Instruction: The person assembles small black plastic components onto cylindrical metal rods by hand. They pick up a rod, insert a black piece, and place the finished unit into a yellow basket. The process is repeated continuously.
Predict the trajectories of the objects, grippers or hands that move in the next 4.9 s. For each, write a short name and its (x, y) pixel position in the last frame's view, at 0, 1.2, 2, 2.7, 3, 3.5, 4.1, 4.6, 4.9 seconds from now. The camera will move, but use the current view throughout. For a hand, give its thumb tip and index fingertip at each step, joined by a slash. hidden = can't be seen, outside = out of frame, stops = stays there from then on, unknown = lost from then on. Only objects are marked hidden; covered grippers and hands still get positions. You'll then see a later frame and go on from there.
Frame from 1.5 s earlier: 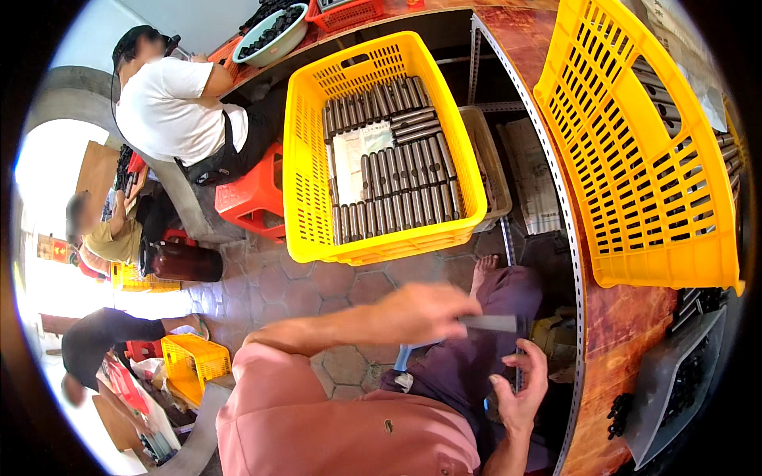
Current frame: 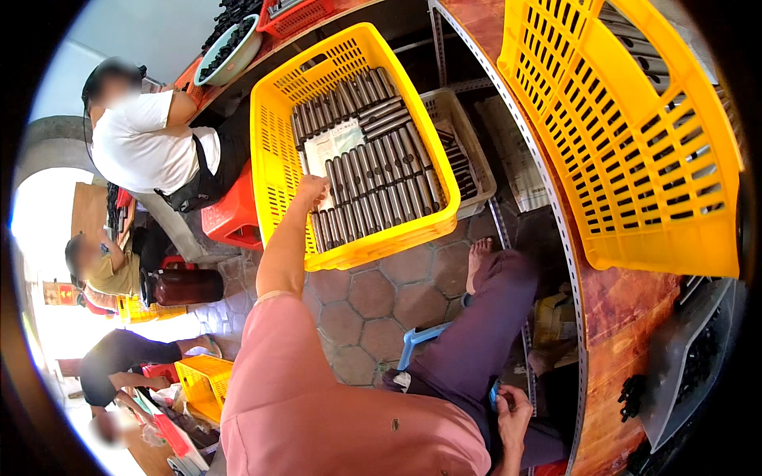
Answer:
gray metal tube with oval hole: hidden hidden hidden (679, 232) (647, 250) (637, 242) (642, 252) (640, 257) (644, 263)
left hand: (328, 177)/(326, 184) (643, 304)/(653, 286) (667, 244)/(676, 217) (659, 252)/(668, 234) (624, 274)/(634, 254) (626, 258)/(628, 240) (615, 271)/(632, 255) (611, 267)/(631, 262) (628, 276)/(632, 263)
right hand: (500, 399)/(503, 391) (608, 440)/(617, 441) (600, 439)/(609, 441) (603, 437)/(612, 439) (604, 437)/(611, 436) (605, 436)/(612, 436) (606, 436)/(611, 437) (602, 440)/(607, 441) (605, 434)/(611, 433)

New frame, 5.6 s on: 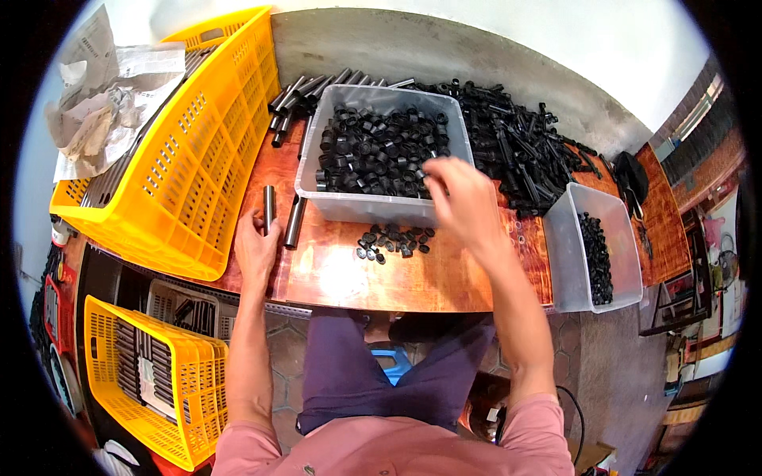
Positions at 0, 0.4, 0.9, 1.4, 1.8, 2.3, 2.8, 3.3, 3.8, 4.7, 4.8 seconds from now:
gray metal tube with oval hole: (269, 211) (270, 211) (273, 211) (271, 212) (239, 201) (375, 291) (362, 291) (342, 287) (347, 288) (345, 289) (351, 291)
long black plastic insert: hidden hidden hidden hidden (503, 199) (430, 327) (399, 344) (392, 346) (384, 351) (391, 352) (395, 354)
left hand: (276, 220)/(259, 209) (273, 219)/(261, 209) (275, 222)/(265, 208) (271, 221)/(260, 206) (245, 219)/(230, 203) (376, 295)/(376, 273) (356, 281)/(363, 267) (329, 272)/(344, 262) (330, 274)/(350, 261) (330, 279)/(347, 260) (333, 281)/(350, 262)
right hand: (434, 183)/(434, 172) (416, 148)/(417, 140) (512, 147)/(510, 149) (470, 193)/(485, 185) (497, 215)/(493, 209) (431, 356)/(420, 347) (401, 370)/(391, 359) (395, 374)/(388, 360) (395, 381)/(388, 367) (401, 369)/(397, 366) (399, 366)/(396, 362)

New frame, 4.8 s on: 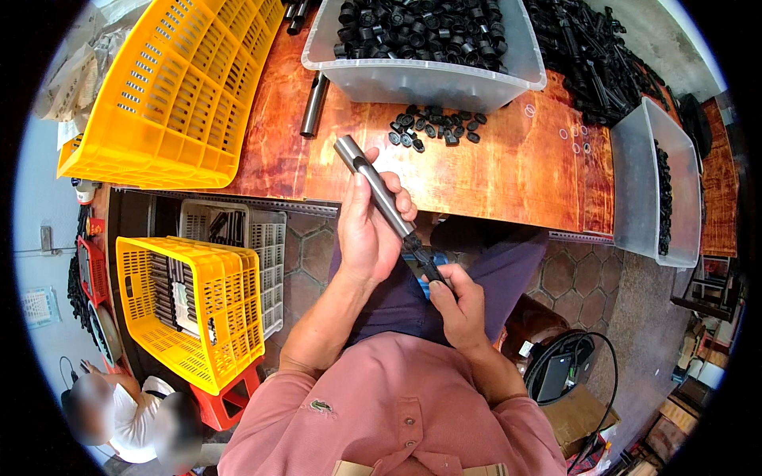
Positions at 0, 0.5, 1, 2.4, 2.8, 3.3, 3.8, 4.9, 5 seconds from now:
gray metal tube with oval hole: (375, 187) (386, 182) (410, 179) (492, 238) (503, 240) (507, 240) (505, 239) (449, 208) (415, 187)
long black plastic insert: (427, 267) (430, 264) (434, 262) (449, 308) (438, 309) (441, 299) (439, 298) (442, 295) (436, 275)
left hand: (352, 174)/(374, 150) (377, 184)/(401, 168) (421, 220)/(435, 202) (469, 290)/(479, 255) (462, 298)/(478, 256) (460, 285)/(478, 257) (456, 283)/(476, 256) (437, 231)/(465, 235) (416, 217)/(445, 212)
right hand: (431, 283)/(429, 277) (426, 273)/(429, 266) (430, 271)/(431, 263) (524, 206)/(531, 175) (531, 206)/(526, 184) (537, 207)/(535, 185) (556, 208)/(538, 184) (499, 219)/(493, 189) (463, 251)/(464, 217)

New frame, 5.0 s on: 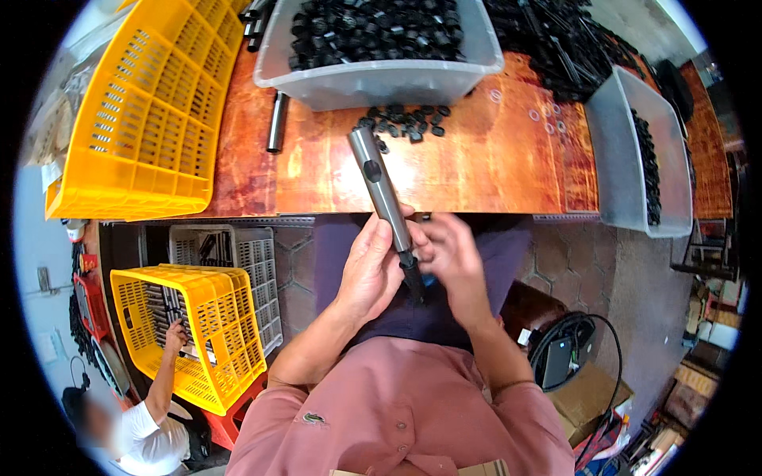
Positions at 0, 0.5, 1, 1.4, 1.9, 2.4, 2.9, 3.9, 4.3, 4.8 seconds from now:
gray metal tube with oval hole: (380, 190) (339, 210) (336, 218) (345, 219) (377, 242) (386, 243) (389, 244) (399, 226) (397, 225) (390, 225)
long black plastic insert: (412, 276) (402, 276) (396, 277) (403, 284) (413, 297) (416, 303) (413, 302) (426, 281) (428, 277) (423, 274)
left hand: (383, 220)/(414, 211) (278, 174)/(324, 164) (278, 187)/(318, 176) (287, 190)/(328, 177) (324, 202)/(370, 189) (338, 202)/(386, 191) (344, 203)/(391, 193) (392, 193)/(388, 178) (384, 191)/(382, 178) (378, 192)/(375, 183)
right hand: (438, 249)/(437, 213) (397, 282)/(394, 271) (417, 270)/(411, 240) (472, 259)/(443, 219) (473, 267)/(441, 217) (452, 295)/(444, 228) (422, 310)/(443, 232) (459, 212)/(419, 211) (461, 209)/(420, 208) (459, 217)/(430, 207)

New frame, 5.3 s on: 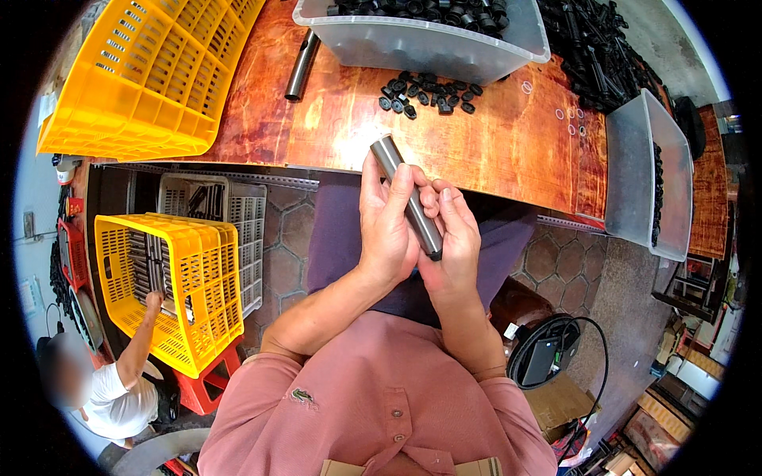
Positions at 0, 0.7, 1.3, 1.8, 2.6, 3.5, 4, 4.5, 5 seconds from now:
gray metal tube with oval hole: (407, 196) (384, 180) (382, 180) (380, 184) (423, 210) (413, 219) (439, 244) (447, 264) (432, 266)
long black plastic insert: (435, 253) (429, 231) (427, 233) (420, 236) (452, 267) hidden hidden hidden (451, 316)
left hand: (402, 166)/(396, 148) (364, 146)/(365, 129) (366, 147)/(362, 126) (369, 151)/(364, 130) (419, 151)/(431, 159) (401, 187)/(415, 175) (429, 230)/(444, 201) (435, 253)/(451, 220) (399, 205)/(435, 209)
right hand: (455, 192)/(437, 184) (417, 238)/(439, 219) (419, 238)/(438, 230) (414, 238)/(429, 232) (523, 242)/(497, 189) (439, 230)/(442, 197) (450, 253)/(449, 230) (456, 271)/(463, 246) (509, 289)/(504, 244)

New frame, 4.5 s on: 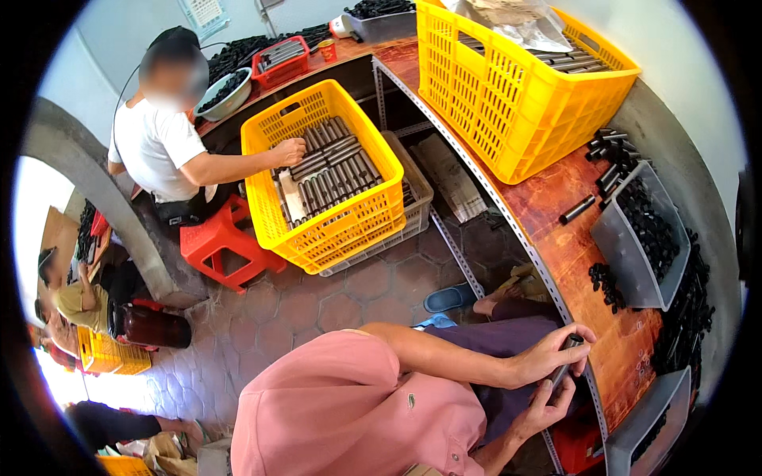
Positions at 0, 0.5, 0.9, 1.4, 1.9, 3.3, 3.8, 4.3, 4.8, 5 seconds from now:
gray metal tube with oval hole: (561, 368) (561, 360) (557, 357) (562, 355) (564, 310) (571, 319) (571, 332) (559, 337) (556, 346) (552, 345)
long black plastic insert: hidden (541, 396) (535, 395) (540, 394) (558, 358) hidden hidden hidden hidden hidden
left hand: (588, 346)/(592, 342) (582, 316)/(586, 334) (576, 301)/(580, 327) (580, 304)/(592, 324) (566, 257)/(582, 272) (589, 289)/(589, 301) (572, 339)/(590, 323) (564, 327)/(570, 311) (560, 332)/(571, 313) (568, 321)/(576, 306)
right hand: (551, 380)/(561, 372) (572, 407)/(580, 386) (579, 407)/(594, 375) (572, 412)/(586, 387) (554, 382)/(562, 373) (546, 338)/(571, 328) (552, 338)/(569, 333) (539, 346)/(553, 343) (536, 356)/(547, 352) (532, 352)/(543, 348)

